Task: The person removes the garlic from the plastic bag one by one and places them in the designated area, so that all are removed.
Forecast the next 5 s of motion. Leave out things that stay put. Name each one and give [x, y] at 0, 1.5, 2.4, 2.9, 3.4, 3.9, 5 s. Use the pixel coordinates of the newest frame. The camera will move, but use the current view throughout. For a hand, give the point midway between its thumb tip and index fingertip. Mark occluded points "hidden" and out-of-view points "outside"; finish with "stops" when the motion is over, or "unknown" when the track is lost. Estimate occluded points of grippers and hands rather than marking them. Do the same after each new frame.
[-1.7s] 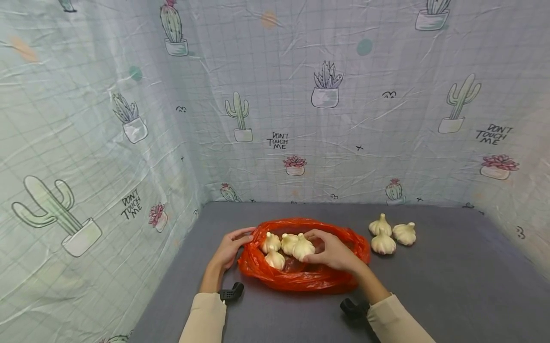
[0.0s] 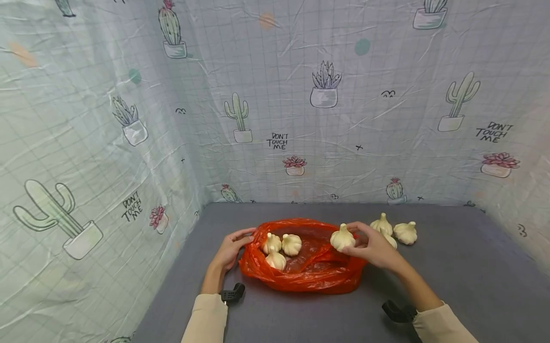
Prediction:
white garlic bulb: [342, 239] [397, 227] [415, 235] [413, 242] [411, 246] stops
right hand: [342, 239] [398, 226] [417, 234] [415, 241] [412, 245] [412, 244] [416, 231]

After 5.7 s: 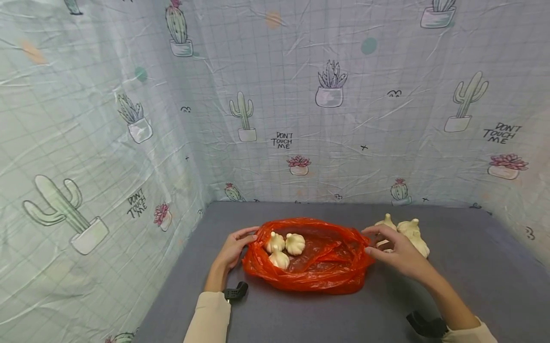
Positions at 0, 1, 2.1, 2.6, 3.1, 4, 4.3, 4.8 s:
white garlic bulb: [295, 244] [295, 244] [295, 245] [303, 244] [319, 242] [345, 237] [353, 232] [369, 223]
right hand: [363, 243] [295, 243] [290, 244] [297, 243] [315, 241] [342, 236] [350, 230] [367, 221]

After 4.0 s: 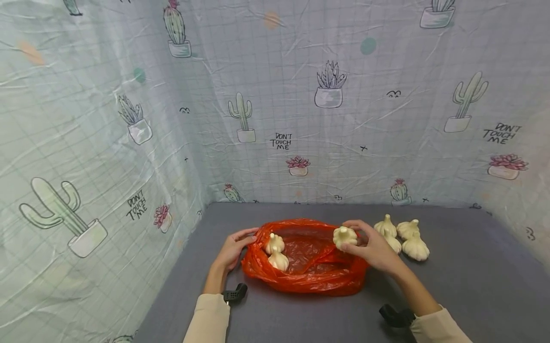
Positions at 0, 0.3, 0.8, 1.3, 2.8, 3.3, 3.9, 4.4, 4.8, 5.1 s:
white garlic bulb: [345, 238] [353, 233] [369, 224] [389, 217] [433, 223] [435, 231] [434, 237] stops
right hand: [341, 237] [349, 231] [366, 221] [387, 214] [430, 218] [431, 227] [434, 234] [435, 234] [435, 234] [439, 231]

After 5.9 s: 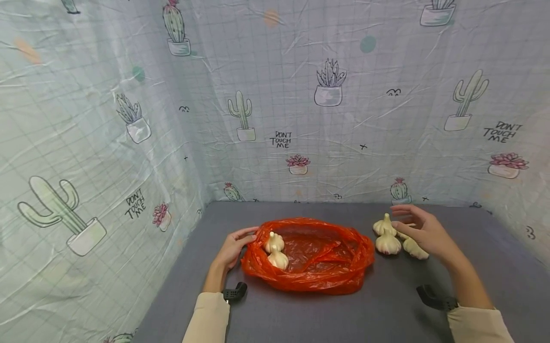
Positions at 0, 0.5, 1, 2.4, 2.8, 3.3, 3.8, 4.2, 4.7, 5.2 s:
white garlic bulb: [278, 259] [278, 259] [278, 259] [277, 259] [279, 259] [281, 259] [286, 255] [292, 251] [301, 247] [316, 246]
right hand: [391, 217] [338, 240] [300, 259] [275, 261] [278, 261] [280, 260] [283, 255] [289, 252] [299, 248] [314, 246]

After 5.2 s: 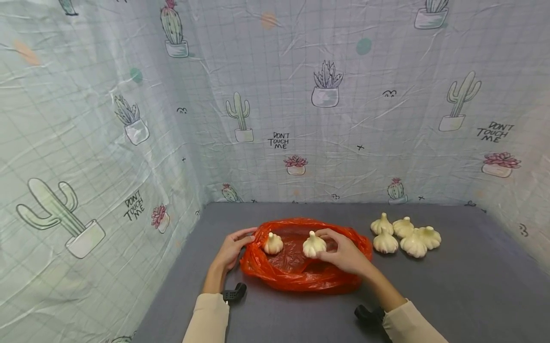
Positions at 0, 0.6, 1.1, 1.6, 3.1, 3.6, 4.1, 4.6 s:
white garlic bulb: [315, 246] [338, 244] [362, 244] [381, 245] [392, 257] stops
right hand: [313, 246] [337, 244] [363, 243] [382, 244] [394, 256] stops

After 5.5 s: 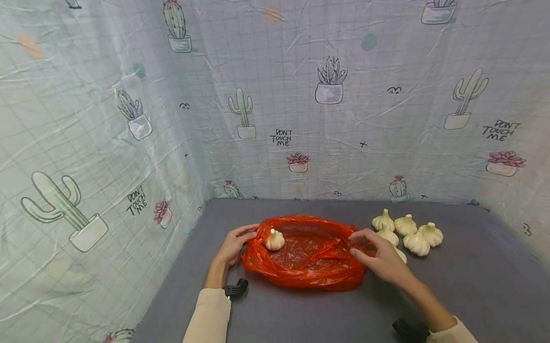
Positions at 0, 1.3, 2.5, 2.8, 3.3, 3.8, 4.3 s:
white garlic bulb: [274, 240] [274, 240] [277, 241] [281, 241] [293, 243] [307, 246] [326, 242]
right hand: [348, 247] [274, 240] [272, 240] [276, 240] [288, 242] [302, 246] [323, 242]

